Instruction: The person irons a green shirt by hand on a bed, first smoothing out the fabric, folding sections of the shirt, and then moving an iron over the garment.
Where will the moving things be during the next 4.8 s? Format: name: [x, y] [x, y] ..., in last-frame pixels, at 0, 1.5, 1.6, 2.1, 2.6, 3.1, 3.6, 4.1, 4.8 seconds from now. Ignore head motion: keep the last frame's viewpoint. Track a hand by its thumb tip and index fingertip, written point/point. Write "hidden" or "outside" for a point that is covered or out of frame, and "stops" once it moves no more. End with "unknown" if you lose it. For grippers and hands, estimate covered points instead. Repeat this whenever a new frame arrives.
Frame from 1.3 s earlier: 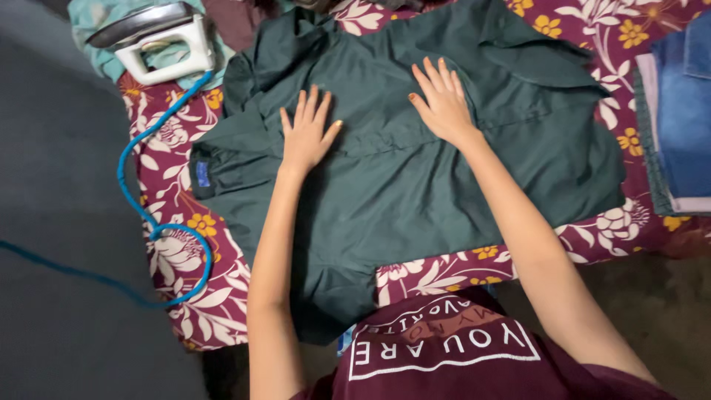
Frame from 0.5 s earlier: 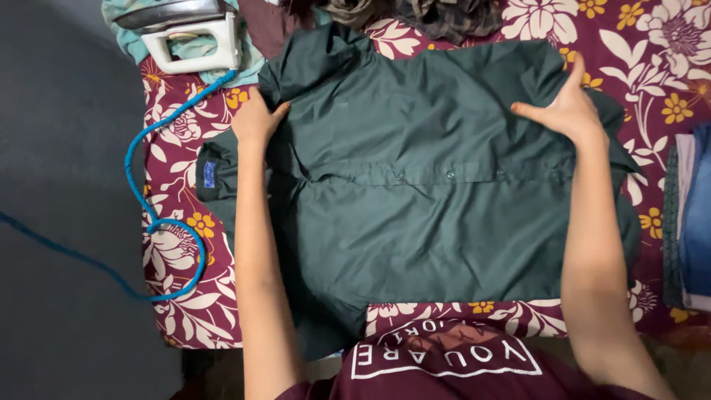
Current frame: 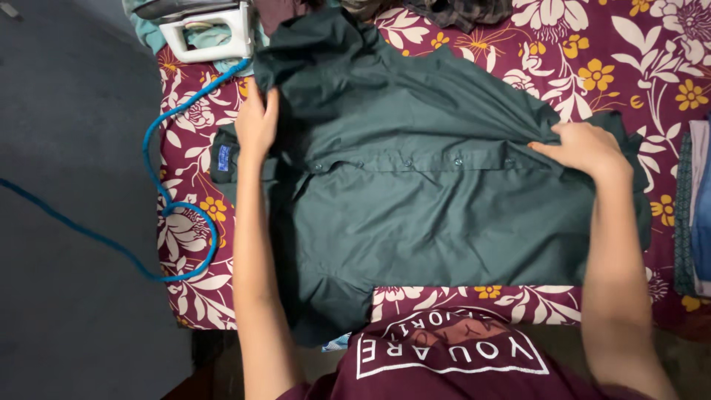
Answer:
dark green button-up shirt: [422, 178] [409, 208] [409, 210] [421, 208] [405, 211] [422, 217] [413, 180] [418, 182] [423, 190]
left hand: [274, 93]/[254, 76] [245, 320]/[246, 293] [233, 284]/[216, 261] [304, 138]/[301, 139] [200, 332]/[209, 328] [305, 136]/[279, 109] [273, 81]/[252, 80] [347, 172]/[331, 151] [383, 265]/[376, 259]
right hand: [531, 150]/[555, 137] [595, 271]/[609, 234] [589, 267]/[591, 220] [436, 134]/[436, 108] [510, 82]/[510, 78] [495, 91]/[502, 80] [510, 47]/[517, 41] [509, 123]/[554, 88] [430, 128]/[437, 102]

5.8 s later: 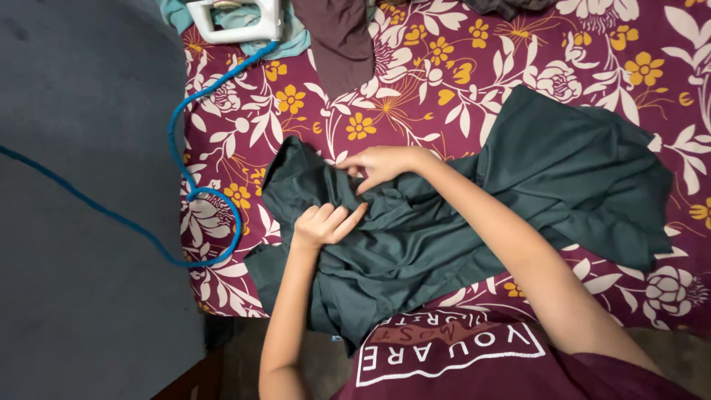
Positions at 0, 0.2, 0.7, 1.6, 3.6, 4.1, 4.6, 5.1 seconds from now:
dark green button-up shirt: [450, 222] [448, 219] [454, 217] [448, 219] [448, 143] [453, 136] [453, 152] [462, 204]
left hand: [345, 207]/[365, 200] [339, 210]/[361, 197] [323, 203]/[343, 188] [334, 217]/[350, 190] [281, 69]/[271, 73] [294, 185]/[259, 175] [299, 223]/[287, 220] [269, 243]/[238, 224]
right hand: [359, 194]/[334, 172] [362, 161]/[351, 153] [396, 168]/[372, 157] [384, 138]/[369, 127] outside [569, 212]/[584, 140] [643, 237]/[629, 217] [556, 262]/[567, 220]

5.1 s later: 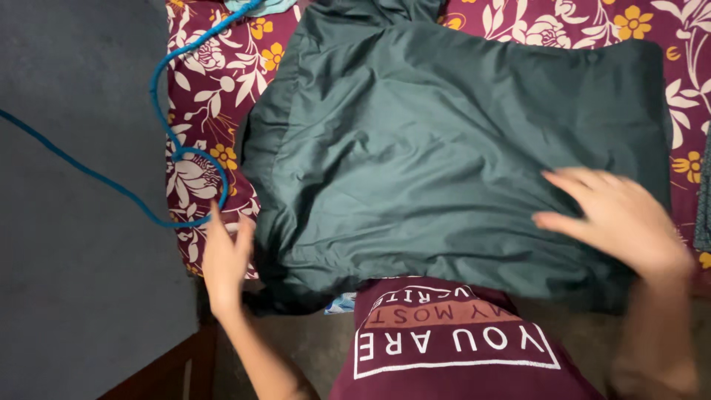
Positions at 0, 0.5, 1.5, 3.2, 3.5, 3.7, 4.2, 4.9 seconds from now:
dark green button-up shirt: [444, 167] [430, 153] [401, 141] [471, 145] [486, 134] [465, 143] [460, 111] [475, 117]
left hand: [249, 217]/[217, 199] [237, 165]/[218, 169] [228, 156]/[198, 146] [417, 6]/[396, 5] [462, 43]/[467, 10] [567, 82]/[589, 51] outside [684, 8]/outside
right hand: [538, 221]/[550, 179] [314, 53]/[314, 47] [268, 70]/[257, 30] unknown

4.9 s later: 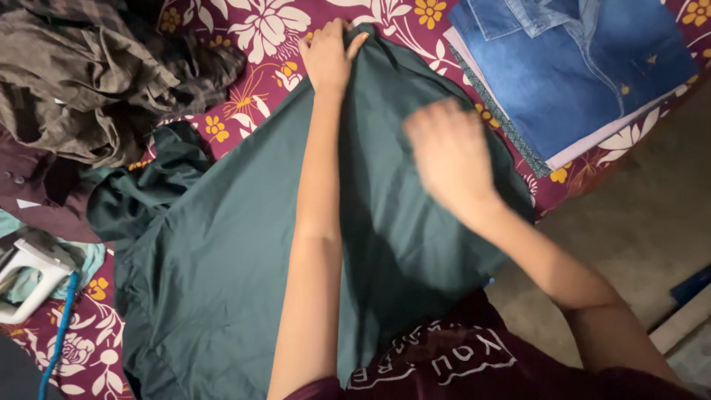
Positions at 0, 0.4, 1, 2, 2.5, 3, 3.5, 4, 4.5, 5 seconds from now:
dark green button-up shirt: [317, 222] [324, 229] [322, 225] [320, 232] [320, 229] [326, 231] [323, 241] [341, 234] stops
left hand: [367, 32]/[344, 29] [357, 35]/[349, 39] [442, 166]/[434, 127] [417, 160]/[413, 131] [436, 163]/[418, 133] [488, 155]/[464, 104] [441, 138]/[424, 101] [254, 262]/[223, 247] [237, 270]/[202, 259] [262, 233]/[236, 215]
right hand: [422, 162]/[420, 136] [428, 129]/[438, 93] [469, 194]/[487, 180] [483, 145]/[468, 141] [501, 145]/[495, 136] [514, 207]/[503, 191] [510, 198]/[505, 175] [392, 170]/[395, 135] [340, 180]/[334, 149] [290, 201]/[272, 177]

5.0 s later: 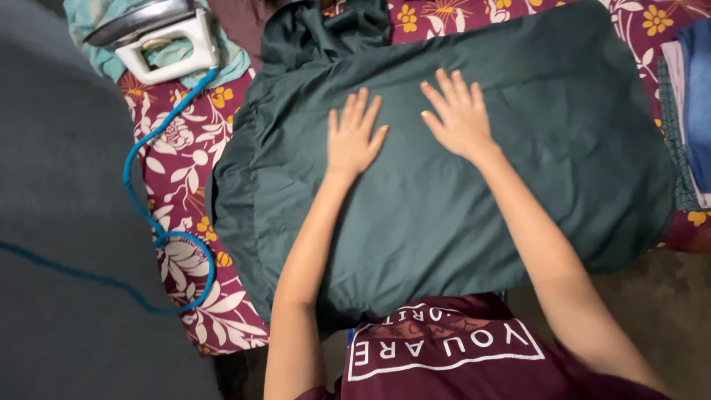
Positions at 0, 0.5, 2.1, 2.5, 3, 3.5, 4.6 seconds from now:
dark green button-up shirt: [439, 172] [439, 172] [436, 170] [433, 179] [437, 196] [431, 194] [405, 182]
left hand: [382, 128]/[374, 96] [344, 119]/[325, 89] [251, 74]/[245, 82] [228, 127]/[233, 139] [238, 146]/[238, 154] [244, 156]/[227, 155] [297, 170]/[297, 165]
right hand: [427, 115]/[428, 83] [495, 80]/[517, 50] [543, 78]/[546, 63] [576, 102]/[568, 88] [595, 114]/[605, 107] [583, 93]/[604, 77] [320, 41]/[328, 40]

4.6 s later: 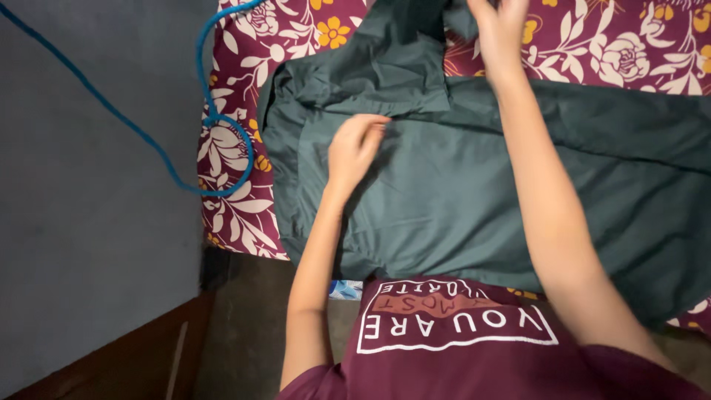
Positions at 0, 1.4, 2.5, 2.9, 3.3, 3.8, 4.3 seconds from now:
dark green button-up shirt: [478, 183] [488, 187] [483, 199] [478, 188] [480, 181] [484, 176] [483, 165]
left hand: [378, 128]/[377, 121] [291, 59]/[262, 30] [288, 61]/[270, 38] [284, 50]/[241, 29] [311, 54]/[271, 21] [473, 92]/[492, 61] [463, 89]/[474, 56]
right hand: outside [572, 95]/[593, 62] outside outside [704, 110]/outside [493, 86]/[498, 54] [650, 103]/[679, 75]

